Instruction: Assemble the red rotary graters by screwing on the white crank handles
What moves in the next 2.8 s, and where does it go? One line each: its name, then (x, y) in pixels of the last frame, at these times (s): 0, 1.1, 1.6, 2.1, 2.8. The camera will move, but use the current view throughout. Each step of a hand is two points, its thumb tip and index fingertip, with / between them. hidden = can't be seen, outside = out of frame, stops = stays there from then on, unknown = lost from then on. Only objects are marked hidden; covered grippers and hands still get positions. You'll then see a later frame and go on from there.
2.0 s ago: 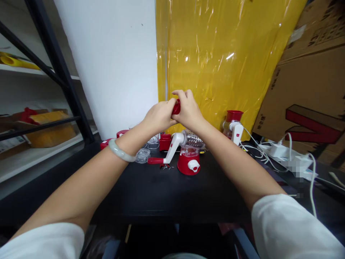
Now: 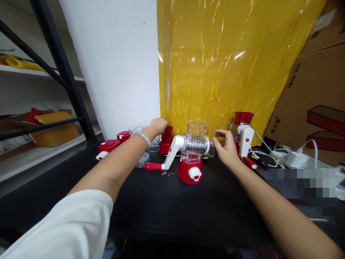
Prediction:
white crank handle with red grip: (171, 155) (174, 146) (172, 140) (166, 148) (157, 158)
steel grating drum: (197, 145) (196, 144) (195, 136) (259, 117) (195, 141)
clear plastic grater housing: (196, 140) (196, 139) (195, 130) (263, 109) (193, 137)
red grater base with white knob: (190, 171) (191, 170) (190, 165) (221, 147) (189, 169)
left hand: (164, 132)/(165, 130) (180, 143)/(177, 138) (176, 137)/(174, 131) unknown
right hand: (213, 139)/(216, 133) (200, 151)/(198, 147) (199, 145)/(198, 141) (253, 120)/(256, 114) (196, 145)/(197, 143)

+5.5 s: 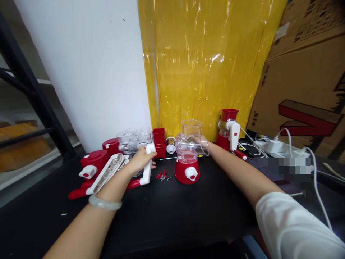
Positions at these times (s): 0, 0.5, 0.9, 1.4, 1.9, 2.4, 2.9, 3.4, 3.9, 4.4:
white crank handle with red grip: (148, 166) (146, 178) (146, 180) (147, 181) (149, 174) stops
clear plastic grater housing: (191, 140) (191, 140) (191, 140) (191, 140) (191, 143) (190, 144) (215, 126) (211, 138) (207, 138) (209, 142)
left hand: (158, 154)/(148, 149) (156, 165)/(149, 163) (155, 164)/(150, 163) (155, 162)/(151, 161) (183, 169)/(179, 160) (184, 168)/(180, 162) (182, 169)/(179, 159) (182, 170)/(179, 159) (185, 168)/(177, 151) (199, 163)/(184, 147)

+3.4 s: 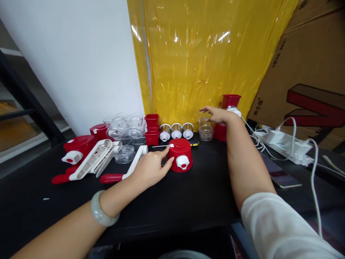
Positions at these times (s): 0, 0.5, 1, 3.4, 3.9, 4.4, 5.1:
red grater base with white knob: (180, 155) (180, 155) (181, 157) hidden hidden (97, 120) (97, 120)
black and yellow screwdriver: (192, 145) (192, 145) (192, 145) (192, 145) (192, 145) (192, 145) (179, 146)
left hand: (171, 159)/(170, 148) (174, 157)/(168, 139) (190, 153)/(177, 136) unknown
right hand: (205, 121)/(199, 111) (203, 122)/(197, 113) (197, 110)/(196, 101) (169, 111)/(165, 108) (169, 110)/(165, 109) (170, 109)/(167, 108) (191, 142)/(188, 141)

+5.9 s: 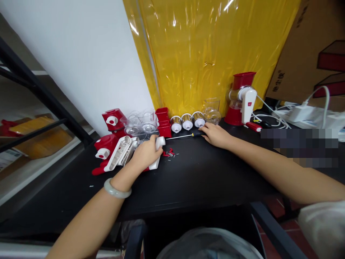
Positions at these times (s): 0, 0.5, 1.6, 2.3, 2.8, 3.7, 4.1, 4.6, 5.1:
white crank handle with red grip: (156, 154) (154, 147) (146, 133) (147, 134) (149, 136) (152, 144) (152, 144) stops
black and yellow screwdriver: (192, 135) (193, 136) (200, 120) (199, 120) (199, 119) (198, 125) stops
left hand: (160, 147)/(157, 137) (156, 141)/(152, 128) (150, 134)/(138, 118) (152, 134)/(142, 118) (153, 136)/(144, 120) (157, 142)/(152, 123) (157, 142)/(153, 124) (158, 143)/(154, 125) (157, 143)/(155, 127)
right hand: (203, 135)/(199, 130) (202, 137)/(200, 133) (208, 114)/(212, 120) (209, 115)/(212, 120) (206, 119)/(210, 117) (208, 120)/(210, 124) stops

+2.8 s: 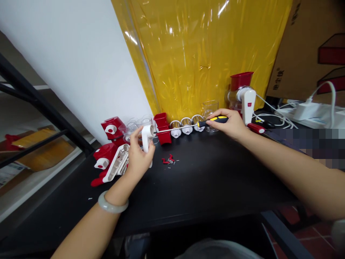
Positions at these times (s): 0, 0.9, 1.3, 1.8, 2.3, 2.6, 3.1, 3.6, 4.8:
white crank handle with red grip: (146, 144) (151, 152) (151, 152) (151, 154) (150, 155) (149, 157) (149, 154) (150, 151) (151, 156)
black and yellow screwdriver: (197, 124) (196, 130) (196, 131) stops
left hand: (152, 143)/(142, 128) (156, 149)/(150, 130) (156, 150)/(151, 131) (157, 150)/(152, 132) (157, 151)/(153, 133) (157, 151)/(154, 135) (155, 150)/(152, 132) (155, 150)/(151, 131) (156, 151)/(154, 133)
right hand: (205, 123)/(209, 121) (207, 124)/(209, 128) (206, 124)/(208, 128) (206, 125)/(208, 128) (205, 126)/(209, 128) (206, 127)/(208, 128) (204, 124)/(207, 126) (201, 125)/(208, 135) (210, 125)/(213, 132)

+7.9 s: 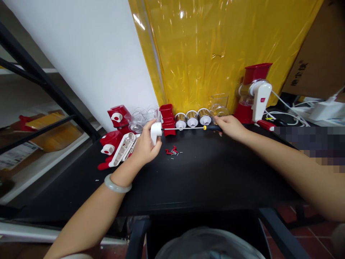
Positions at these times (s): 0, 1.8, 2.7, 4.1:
white crank handle with red grip: (155, 137) (155, 140) hidden (157, 149)
right hand: (211, 117)/(217, 132) (215, 119)/(222, 129) (208, 125)/(212, 132) (214, 121)/(218, 126)

